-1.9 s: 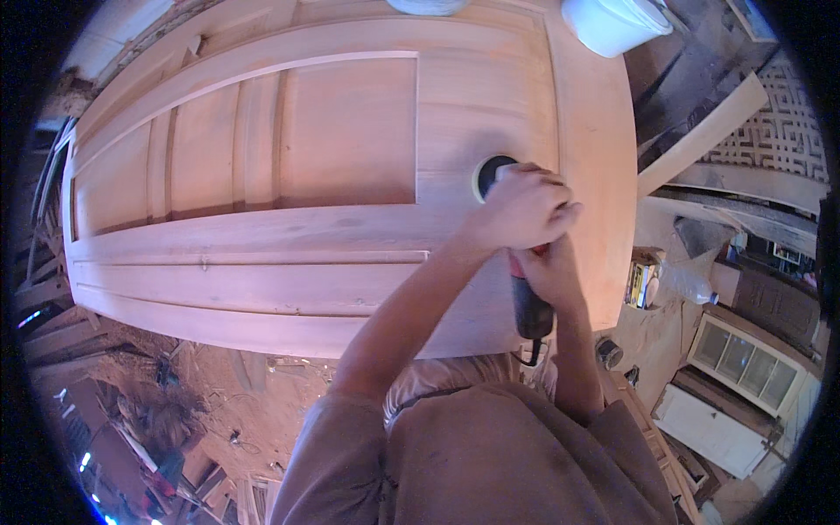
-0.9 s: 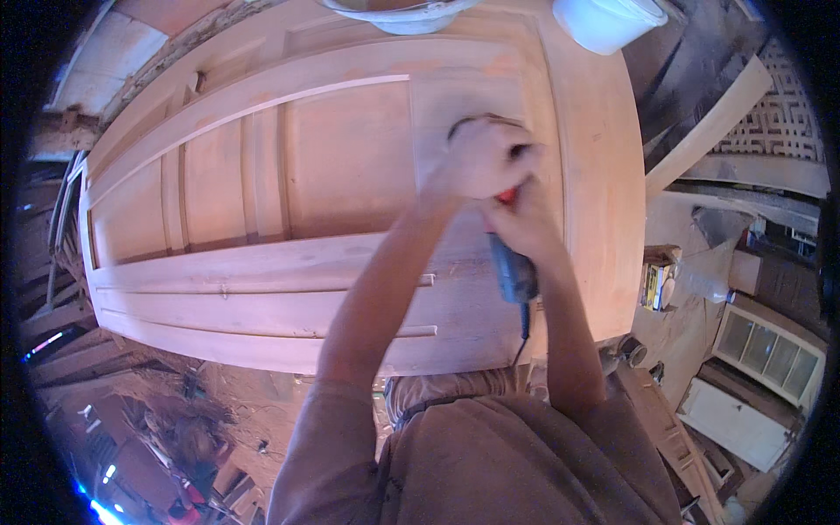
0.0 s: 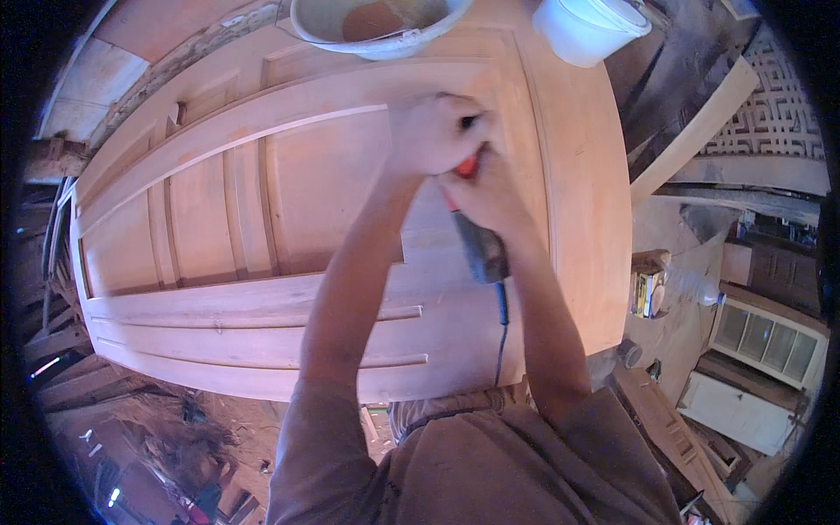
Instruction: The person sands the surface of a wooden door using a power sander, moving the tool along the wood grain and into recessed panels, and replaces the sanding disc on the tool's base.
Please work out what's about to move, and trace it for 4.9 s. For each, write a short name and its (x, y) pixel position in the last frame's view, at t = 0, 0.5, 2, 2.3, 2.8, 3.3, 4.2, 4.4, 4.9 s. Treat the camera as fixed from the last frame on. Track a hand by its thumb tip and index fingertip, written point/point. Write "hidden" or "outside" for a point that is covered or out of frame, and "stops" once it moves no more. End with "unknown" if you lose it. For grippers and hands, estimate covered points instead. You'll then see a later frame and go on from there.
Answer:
red and black corded disc sander: (463, 177) (441, 134) (540, 328) (516, 275) (521, 216) (519, 113) (401, 112) (423, 112) (458, 108)
open grey bucket with wire handle: (375, 21) (375, 21) (648, 128) (636, 125) stops
left hand: (494, 121)/(479, 128) (468, 78)/(454, 88) (596, 127)/(573, 109) (600, 134)/(568, 111) (520, 265)/(487, 229) (527, 141)/(541, 149) (408, 145)/(428, 134) (424, 143)/(444, 134) (453, 141)/(464, 134)
right hand: (440, 168)/(464, 150) (419, 130)/(443, 111) (522, 322)/(529, 289) (515, 307)/(521, 276) (509, 202)/(516, 178) (499, 88)/(514, 76) (375, 96)/(412, 88) (387, 100)/(419, 86) (421, 92)/(444, 85)

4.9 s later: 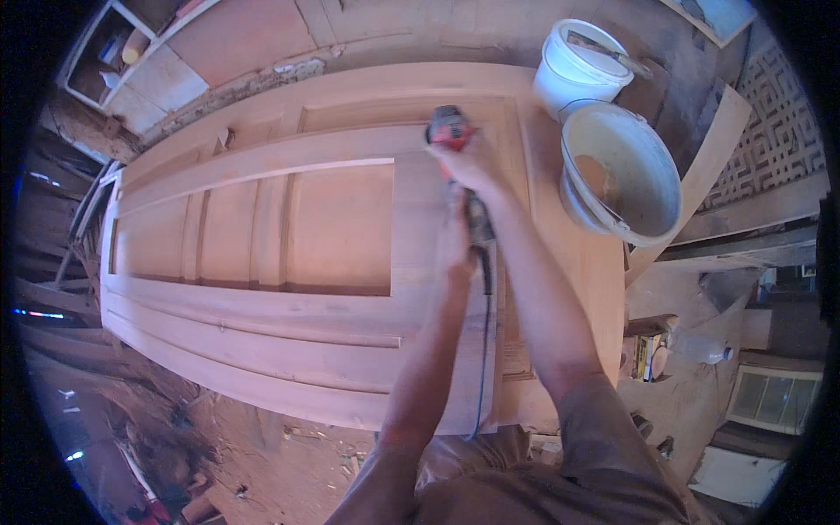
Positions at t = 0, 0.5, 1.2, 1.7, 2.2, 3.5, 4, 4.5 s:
red and black corded disc sander: (459, 163) (466, 154) (404, 165) (330, 160) (266, 175) (269, 159) (397, 165) (395, 172)
left hand: (453, 191)/(467, 188) (465, 185)/(472, 197) (394, 190)/(421, 195) (320, 182)/(347, 193) (258, 196)/(281, 199) (230, 409)/(246, 402) (385, 200)/(411, 220) (390, 193)/(415, 211)
right hand: (425, 145)/(450, 142) (443, 136)/(464, 133) (382, 146)/(422, 139) (311, 145)/(347, 132) (249, 160)/(283, 147) (244, 135)/(290, 106) (378, 154)/(403, 145) (376, 154)/(403, 148)

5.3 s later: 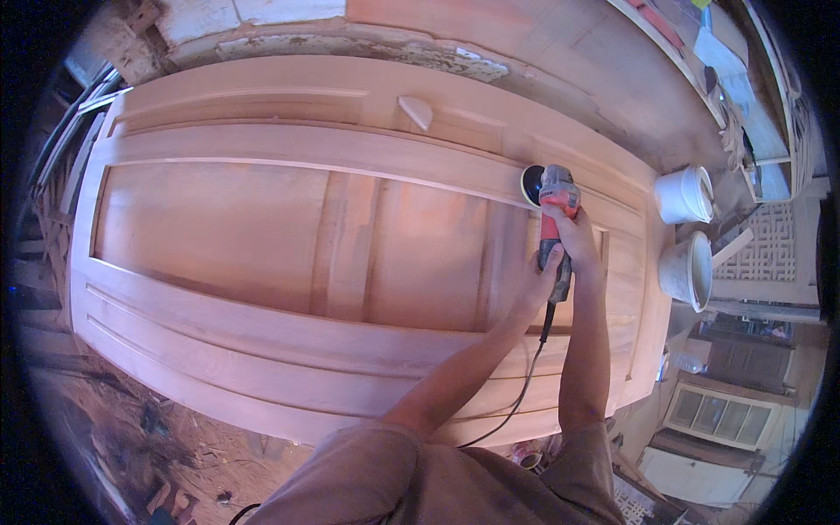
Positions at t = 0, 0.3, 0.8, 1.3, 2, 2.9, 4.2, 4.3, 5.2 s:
red and black corded disc sander: (555, 223) (498, 205) (353, 179) (270, 168) (329, 180) (160, 168) (249, 176) (229, 178) (112, 170)
left hand: (558, 246)/(559, 258) (500, 232)/(510, 244) (340, 202)/(368, 208) (262, 194)/(292, 196) (323, 206)/(349, 215) (150, 190)/(171, 184) (238, 203)/(260, 224) (216, 199)/(240, 218) (104, 189)/(121, 190)
right hand: (548, 204)/(552, 198) (483, 188)/(494, 178) (334, 159)/(361, 149) (246, 153)/(264, 153) (305, 161)/(329, 155) (149, 159)/(168, 149) (240, 161)/(268, 159) (218, 160)/(242, 156) (103, 168)/(122, 156)

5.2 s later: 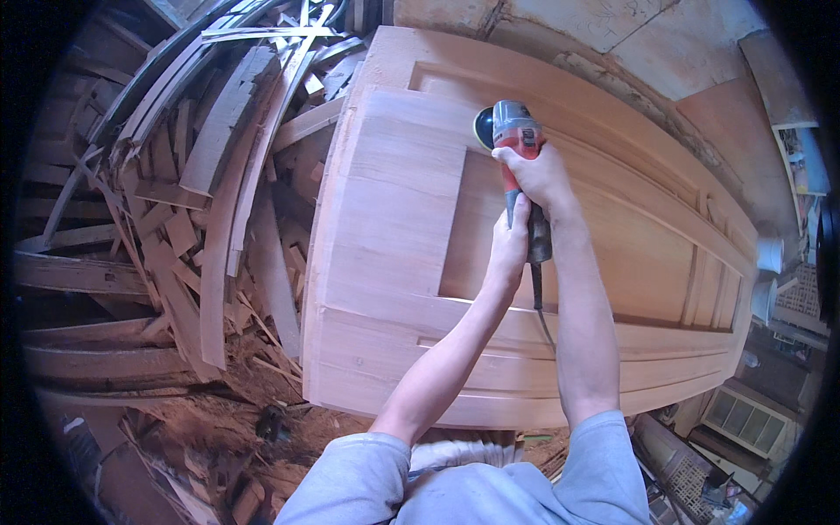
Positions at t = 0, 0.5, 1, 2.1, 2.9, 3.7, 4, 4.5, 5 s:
red and black corded disc sander: (521, 168) (401, 132) (563, 188) (710, 260) (498, 153) (475, 190) (394, 196) (461, 230) (353, 245)
left hand: (520, 196)/(535, 202) (397, 159)/(431, 156) (562, 215)/(570, 220) (712, 268)/(702, 282) (498, 180)/(518, 184) (464, 221)/(489, 221) (393, 231)/(425, 220) (453, 263)/(476, 256) (353, 281)/(384, 262)
right hand: (495, 154)/(515, 147) (378, 123)/(420, 110) (545, 170)/(563, 165) (711, 243)/(706, 245) (473, 141)/(498, 129) (445, 179)/(488, 164) (370, 191)/(414, 169) (436, 220)/(477, 205) (334, 240)/(383, 214)

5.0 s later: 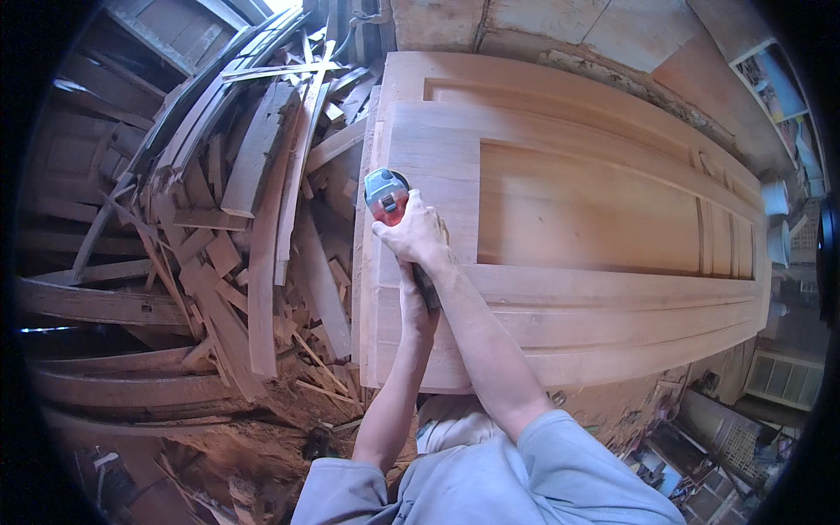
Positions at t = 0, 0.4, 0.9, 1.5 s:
red and black corded disc sander: (399, 230) (486, 237) (410, 268) (436, 283)
left hand: (403, 259)/(426, 244) (482, 265)/(501, 263) (416, 300)/(438, 282) (437, 318)/(454, 299)
right hand: (383, 224)/(421, 202) (463, 230)/(496, 212) (392, 267)/(426, 238) (414, 283)/(445, 256)

